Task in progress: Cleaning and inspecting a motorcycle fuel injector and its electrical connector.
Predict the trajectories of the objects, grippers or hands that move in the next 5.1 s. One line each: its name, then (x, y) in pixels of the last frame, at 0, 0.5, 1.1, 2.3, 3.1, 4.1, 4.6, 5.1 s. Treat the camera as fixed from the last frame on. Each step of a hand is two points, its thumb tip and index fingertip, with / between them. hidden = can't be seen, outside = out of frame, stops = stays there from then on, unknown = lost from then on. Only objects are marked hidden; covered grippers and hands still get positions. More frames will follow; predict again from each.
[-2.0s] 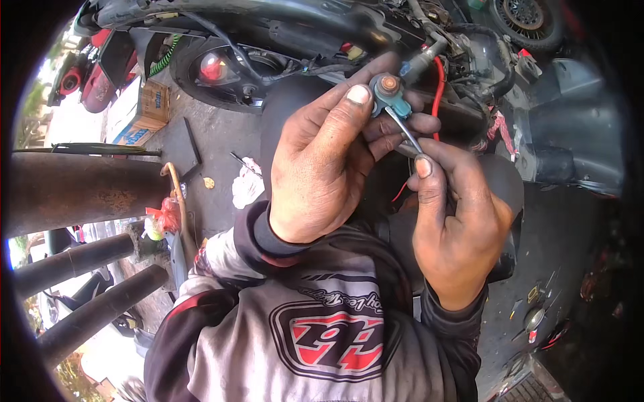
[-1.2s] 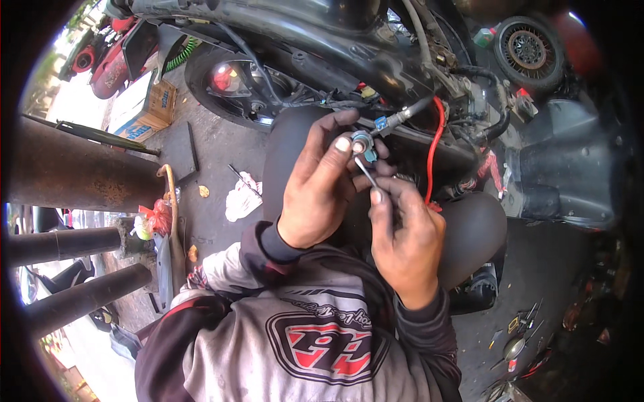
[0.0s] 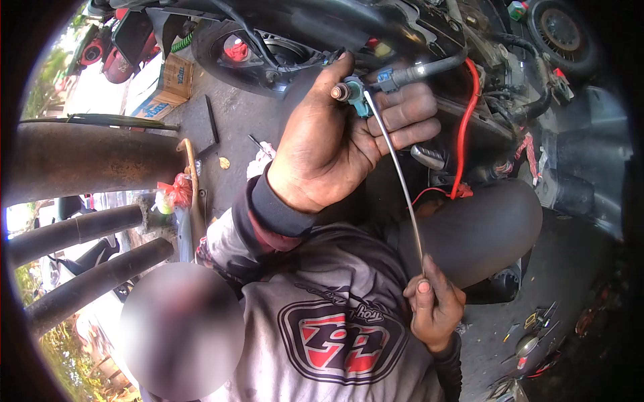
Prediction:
teal fuel injector: (351, 92) (352, 94) (348, 103) (350, 111) (375, 146) hidden hidden hidden
long thin screwdriver with yellow end: (404, 191) (405, 194) (411, 188) (416, 197) (468, 230) (480, 211) (480, 210) (487, 191)
gray fuel hose with injector holder: (411, 74) (411, 74) (401, 82) (407, 88) (425, 99) (448, 105) (443, 106) (443, 116)
left hand: (336, 54)/(394, 85) (336, 56)/(388, 84) (314, 59)/(390, 72) (366, 110)/(401, 79) (389, 147)/(415, 88) (387, 145)/(429, 106) (383, 144)/(425, 110) (385, 145)/(426, 120)
right hand: (424, 282)/(426, 255) (422, 285)/(420, 259) (436, 278)/(434, 255) (414, 257)/(419, 233) (491, 300)/(497, 277) (537, 307)/(538, 271) (550, 323)/(547, 281) (604, 301)/(597, 237)

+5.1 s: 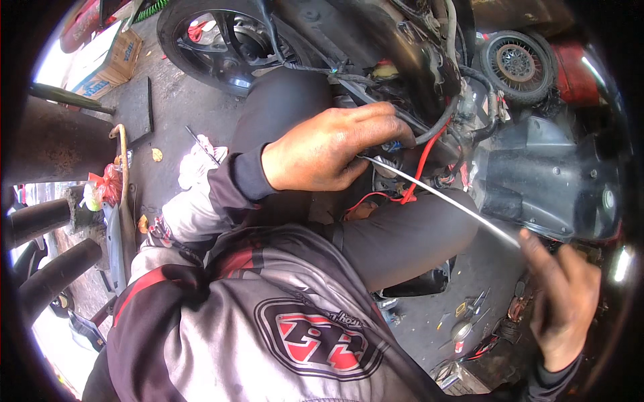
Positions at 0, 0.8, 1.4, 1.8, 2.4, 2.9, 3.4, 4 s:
teal fuel injector: hidden hidden (362, 152) (392, 174) (402, 170) (366, 98) (455, 133) (510, 175)
long thin screwdriver with yellow end: (449, 200) (547, 146) (574, 167) (501, 227) (494, 221) (517, 219) (553, 231) (571, 179)
gray fuel hose with injector holder: (423, 139) (418, 142) (414, 146) (435, 136) (443, 129) (423, 94) (478, 115) (498, 106)
left hand: (362, 154)/(410, 140) (387, 200)/(435, 123) (369, 183)/(386, 136) (384, 204)/(405, 118) (391, 191)/(421, 124) (332, 70)/(380, 70) (404, 85)/(453, 83) (478, 180)/(515, 153)
right hand: (547, 273)/(536, 233) (438, 183)/(455, 172) (488, 202)/(517, 190) (470, 180)/(480, 191) (527, 187)/(527, 177) (548, 226)/(540, 208) (550, 233)/(544, 209) (526, 177)/(517, 157)

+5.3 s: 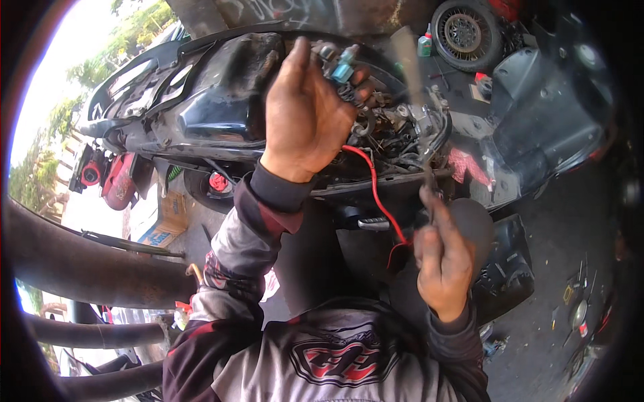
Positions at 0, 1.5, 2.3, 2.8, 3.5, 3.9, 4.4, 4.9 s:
teal fuel injector: (344, 66) (341, 62) (336, 101) (340, 105) (337, 106) (336, 103) (344, 115) (338, 129)
long thin screwdriver with yellow end: (423, 136) (402, 144) (404, 168) (409, 169) (419, 163) (411, 170) (405, 185) (417, 208)
gray fuel hose with injector holder: (324, 52) hidden hidden hidden (299, 73) (297, 71) (304, 75) hidden
left hand: (308, 45)/(336, 47) (310, 42)/(338, 45) (305, 78)/(353, 73) (310, 80)/(354, 78) (313, 78)/(358, 79) (310, 80)/(355, 75) (327, 83)/(374, 85) (330, 91)/(349, 81)
right hand: (427, 228)/(423, 200) (452, 242)/(449, 213) (454, 251)/(446, 226) (461, 250)/(452, 228) (484, 240)/(484, 222) (456, 251)/(454, 233) (451, 259)/(450, 241) (448, 270)/(442, 273)

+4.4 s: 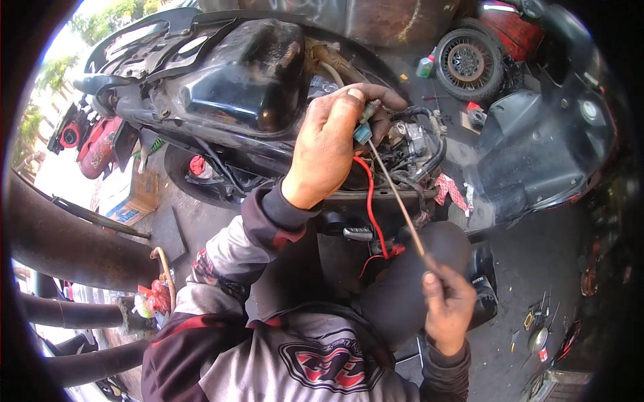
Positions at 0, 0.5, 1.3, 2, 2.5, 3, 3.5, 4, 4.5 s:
teal fuel injector: (364, 125) (358, 137) hidden hidden (402, 229) (344, 83) (346, 83) (352, 90) (361, 112)
long thin screwdriver with yellow end: (399, 201) (408, 225) (411, 102) (462, 152) (489, 168) (397, 185) (399, 174) (411, 178) (384, 210)
gray fuel hose with injector holder: (334, 75) hidden hidden (396, 125) (382, 165) hidden hidden hidden (349, 78)
left hand: (358, 90)/(397, 102) (362, 100)/(377, 93) (419, 224)/(406, 172) (420, 230)/(413, 168) (384, 250)/(408, 207) (327, 62)/(366, 66) (333, 58)/(367, 62) (327, 60)/(362, 63) (341, 84)/(386, 91)
right hand: (434, 277)/(435, 259) (431, 286)/(423, 288) (400, 206)/(393, 211) (422, 205)/(406, 212) (463, 257)/(457, 232) (440, 280)/(443, 259) (445, 267)/(449, 242) (456, 276)/(459, 249) (412, 289)/(400, 269)

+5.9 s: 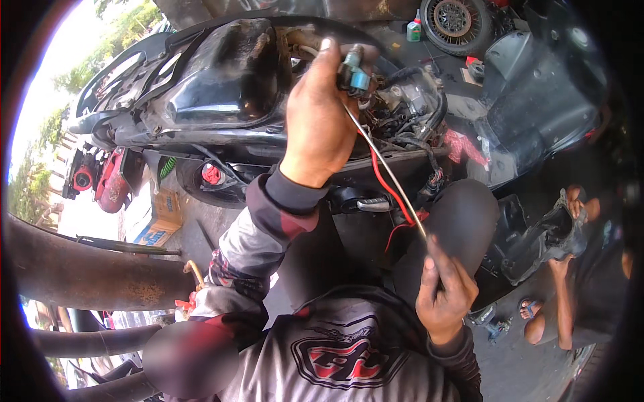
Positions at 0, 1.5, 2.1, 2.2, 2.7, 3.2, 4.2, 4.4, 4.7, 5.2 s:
teal fuel injector: (354, 71) (384, 110) (386, 101) (399, 105) (413, 125) (404, 153) (400, 113) (407, 119) (417, 154) (431, 172)
long thin screwdriver with yellow end: (388, 173) (419, 198) (398, 185) (426, 188) (456, 182) (453, 192) (430, 199) (529, 149) (442, 94) (462, 112)
gray fuel hose with injector holder: (309, 51) (350, 78) (351, 72) (355, 82) (365, 101) (375, 108) (367, 102) (365, 104) (369, 113) (376, 123)
left hand: (324, 48)/(359, 49) (364, 94)/(395, 91) (369, 84)/(396, 80) (392, 102)/(407, 83) (409, 136)/(424, 107) (398, 162)/(417, 143) (397, 143)/(404, 123) (404, 148)/(409, 129) (403, 169)/(424, 118) (400, 190)/(416, 147)
right hand: (438, 258)/(438, 237) (464, 278)/(458, 260) (429, 267)/(425, 252) (464, 263)/(459, 248) (503, 245)/(496, 233) (507, 242)/(500, 228) (473, 268)/(471, 251) (506, 237)/(495, 225) (433, 148)/(425, 136) (452, 166)/(437, 156)

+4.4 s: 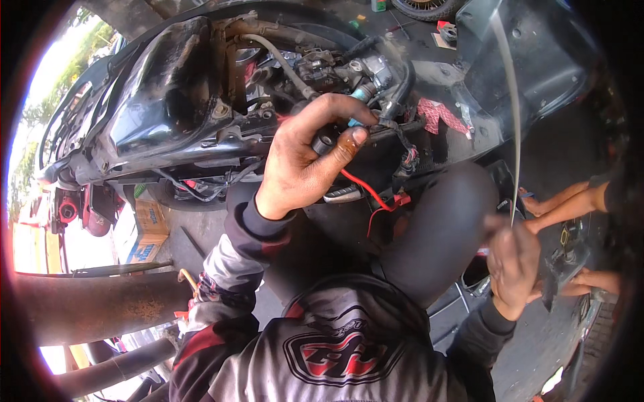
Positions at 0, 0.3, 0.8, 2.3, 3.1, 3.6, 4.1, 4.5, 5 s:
teal fuel injector: (360, 100) (379, 140) (400, 156) (221, 263) (181, 307) (184, 303) (194, 300) (196, 300) (190, 301)
long thin screwdriver with yellow end: (516, 121) (402, 65) (430, 83) hidden hidden hidden hidden hidden hidden
gray fuel hose with injector holder: (306, 91) (313, 101) (323, 111) hidden hidden hidden hidden hidden hidden
red and white spray can: hidden hidden hidden (505, 230) (239, 334) (220, 346) (222, 334) (224, 331) (225, 328)
left hand: (360, 135)/(364, 112) (364, 158)/(381, 97) (364, 184)/(374, 133) (209, 276)/(213, 261) (177, 314)/(175, 307) (181, 303)/(180, 301) (192, 299)/(190, 297) (193, 299)/(192, 298) (184, 306)/(185, 302)
right hand: (494, 226)/(481, 209) (397, 131)/(387, 115) (424, 147)/(405, 137) (517, 225)/(530, 222) (232, 310)/(205, 259) (218, 326)/(206, 308) (220, 318)/(212, 303) (222, 317)/(212, 301) (220, 310)/(217, 291)

